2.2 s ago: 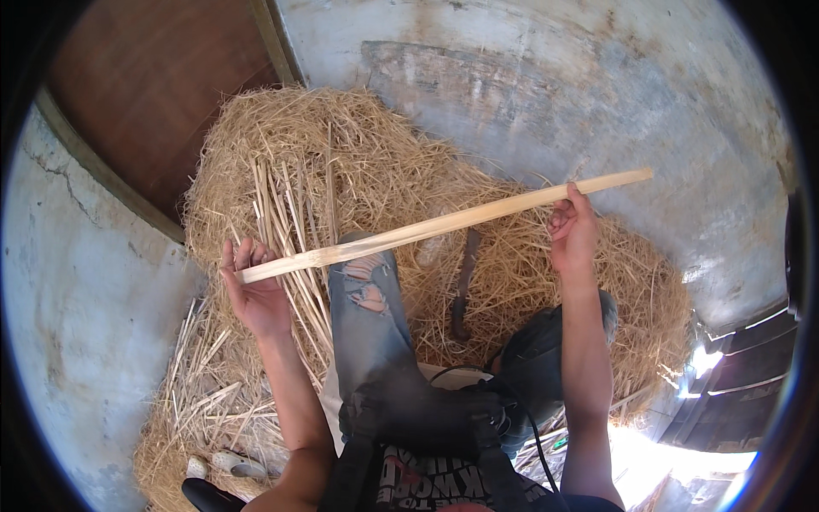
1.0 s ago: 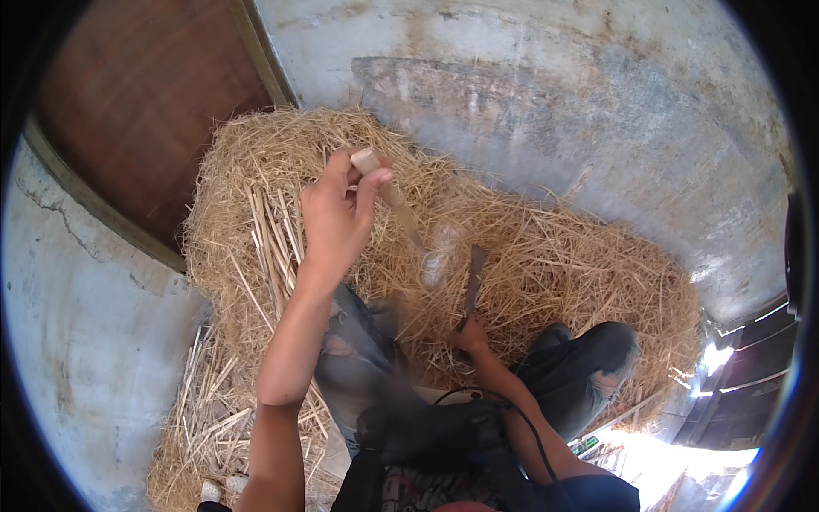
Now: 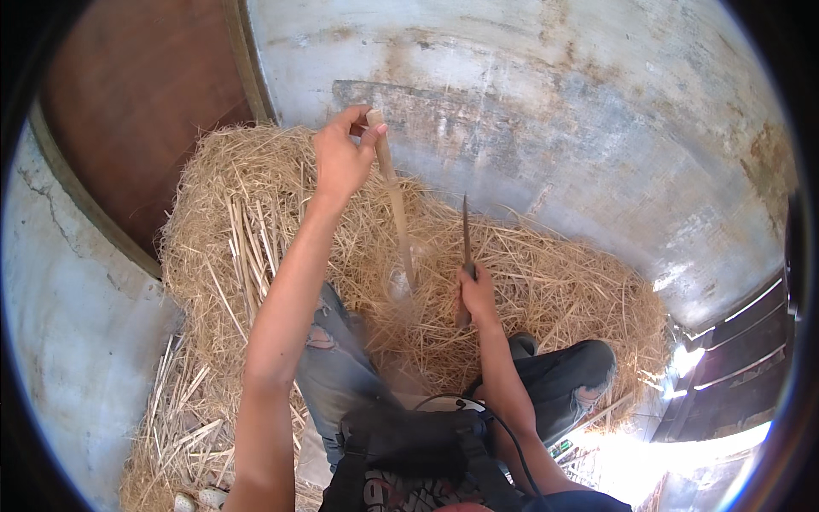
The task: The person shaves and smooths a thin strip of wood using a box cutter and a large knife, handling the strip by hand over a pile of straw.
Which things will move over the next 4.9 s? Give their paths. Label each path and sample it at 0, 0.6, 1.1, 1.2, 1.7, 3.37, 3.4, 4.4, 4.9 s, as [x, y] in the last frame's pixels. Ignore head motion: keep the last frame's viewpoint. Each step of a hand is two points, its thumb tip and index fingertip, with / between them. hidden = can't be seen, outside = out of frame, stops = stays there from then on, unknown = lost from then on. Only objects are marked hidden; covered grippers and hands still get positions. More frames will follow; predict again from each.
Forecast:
long pale wood strip: [397, 209] [410, 208] [410, 210] [411, 211] [418, 213] [406, 198] [407, 197] [397, 197] [394, 212]
large rusty knife: [467, 256] [482, 222] [449, 252] [459, 231] [452, 262] [461, 213] [459, 220] [467, 248] [426, 315]
left hand: [380, 125]/[367, 109] [406, 120]/[393, 107] [402, 123]/[393, 109] [404, 122]/[394, 108] [408, 125]/[402, 114] [385, 109]/[377, 102] [386, 107]/[378, 100] [370, 104]/[361, 98] [360, 112]/[349, 101]
right hand: [460, 269]/[463, 265] [486, 273]/[507, 231] [458, 298]/[460, 277] [467, 287]/[467, 265] [463, 297]/[462, 286] [433, 264]/[439, 258] [430, 270]/[438, 263] [445, 279]/[451, 277] [427, 328]/[425, 333]

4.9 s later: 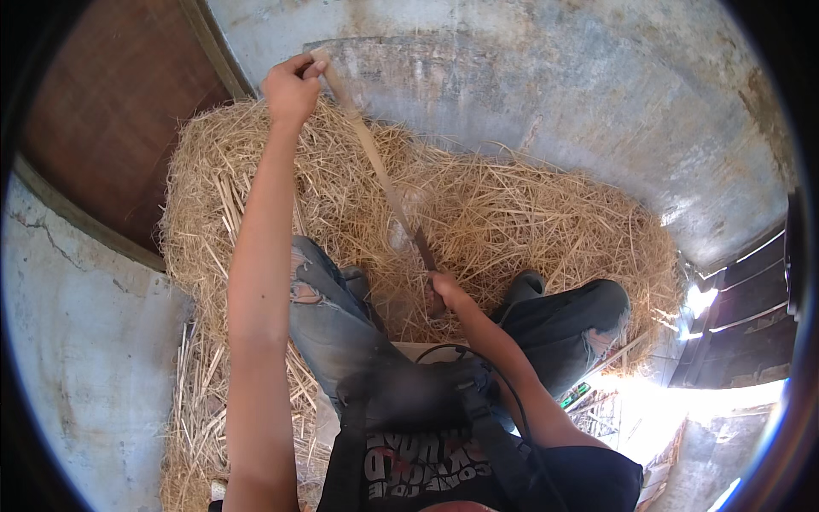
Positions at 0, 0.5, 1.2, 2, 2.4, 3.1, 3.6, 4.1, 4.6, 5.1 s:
long pale wood strip: [374, 156] [367, 167] [358, 140] [377, 145] [374, 144] [370, 151] [367, 156] [357, 155] [338, 151] [339, 156]
large rusty knife: [427, 260] [426, 266] [433, 260] [409, 169] [427, 161] [419, 194] [408, 226] [390, 181] [368, 185] [392, 237]
left hand: [323, 64]/[312, 57] [309, 69]/[299, 70] [304, 56]/[299, 56] [354, 60]/[346, 59] [352, 61]/[345, 60] [346, 67]/[340, 66] [331, 66]/[328, 68] [315, 72]/[312, 73] [290, 78]/[289, 78] [275, 83]/[274, 83]
right hand: [431, 274]/[430, 279] [430, 283]/[436, 278] [430, 278]/[431, 281] [420, 202]/[414, 203] [426, 203]/[424, 203] [431, 227]/[430, 231] [412, 252]/[416, 254] [388, 230]/[397, 218] [377, 228]/[383, 222] [391, 261]/[397, 261]

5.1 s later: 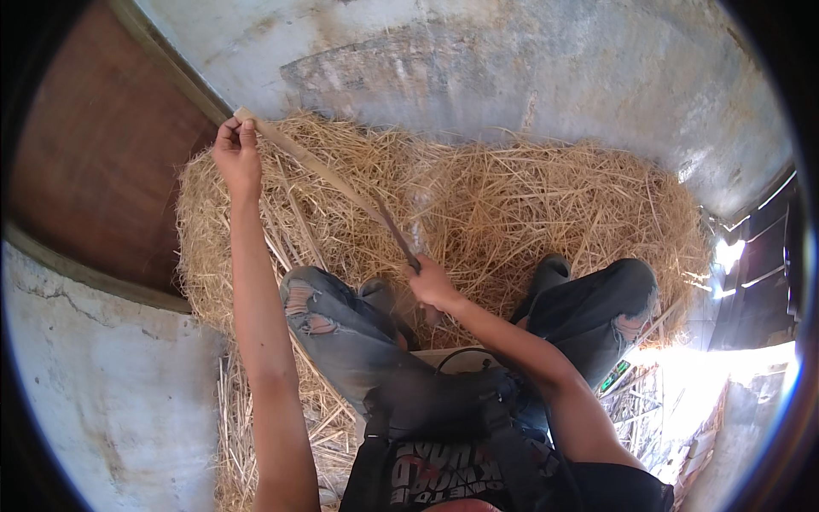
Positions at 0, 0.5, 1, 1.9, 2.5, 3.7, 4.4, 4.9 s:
long pale wood strip: [330, 178] [341, 176] [345, 179] [300, 241] [305, 230] [329, 217] [318, 231] [309, 238]
large rusty knife: [403, 246] [424, 253] [429, 272] [493, 228] [484, 211] [500, 107] [510, 102] [488, 108]
left hand: [249, 120]/[248, 119] [257, 111]/[256, 110] [266, 107]/[265, 107] [145, 282]/[160, 281] [150, 340]/[162, 343] [165, 373]/[173, 383] [167, 379]/[175, 390] [166, 388]/[173, 399]
right hand: [405, 271]/[412, 269] [422, 273]/[427, 272] [431, 288]/[438, 289] [499, 243]/[504, 241] [480, 261]/[492, 237] [472, 115]/[499, 108] [523, 73]/[506, 83] [488, 88]/[490, 87]

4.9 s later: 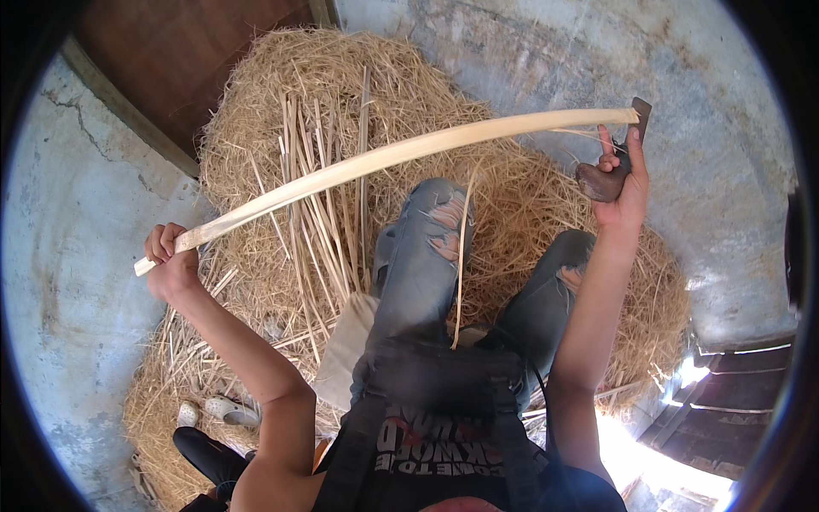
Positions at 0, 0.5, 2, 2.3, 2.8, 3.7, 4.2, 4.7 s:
long pale wood strip: [386, 156] [375, 152] [417, 112] [418, 149] [473, 148] [446, 134] [447, 118] [575, 186]
large rusty knife: [627, 148] [643, 158] [564, 414] [562, 423] [571, 421] stops
green box cutter: hidden hidden [536, 372] [536, 372] [544, 371] [550, 382] [644, 333] [624, 187]
left hand: [148, 244]/[153, 260] [123, 245]/[130, 262] [143, 106]/[154, 121] [158, 67]/[170, 90] outside/[390, 41] [389, 44]/[421, 76] [241, 50]/[291, 65] [295, 187]/[365, 158]
right hand: [631, 134]/[625, 132] [627, 149]/[630, 150] [539, 418]/[548, 423] [523, 420]/[537, 429] [535, 375]/[542, 375] [546, 375]/[551, 380] [636, 322]/[640, 328] [618, 168]/[603, 159]

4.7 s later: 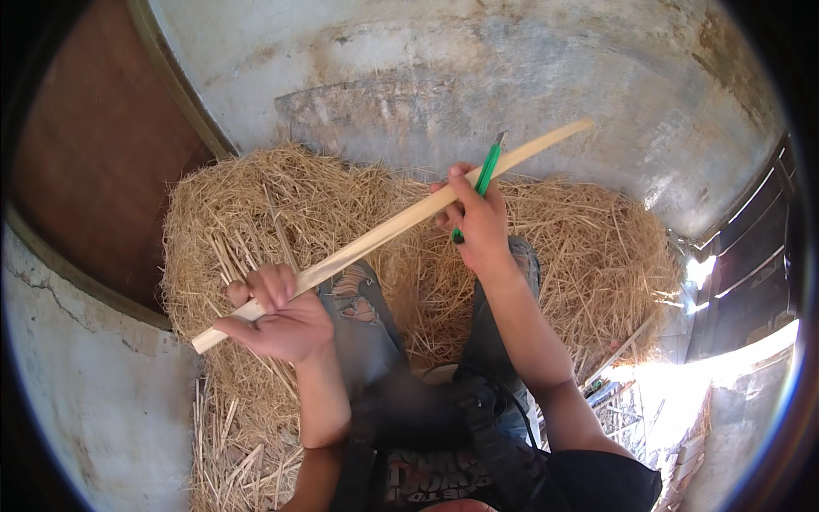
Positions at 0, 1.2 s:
long pale wood strip: [409, 218] [384, 205]
green box cutter: [484, 179] [398, 275]
left hand: [211, 322]/[238, 287] [381, 302]/[384, 293]
right hand: [460, 170]/[448, 170] [405, 281]/[420, 279]

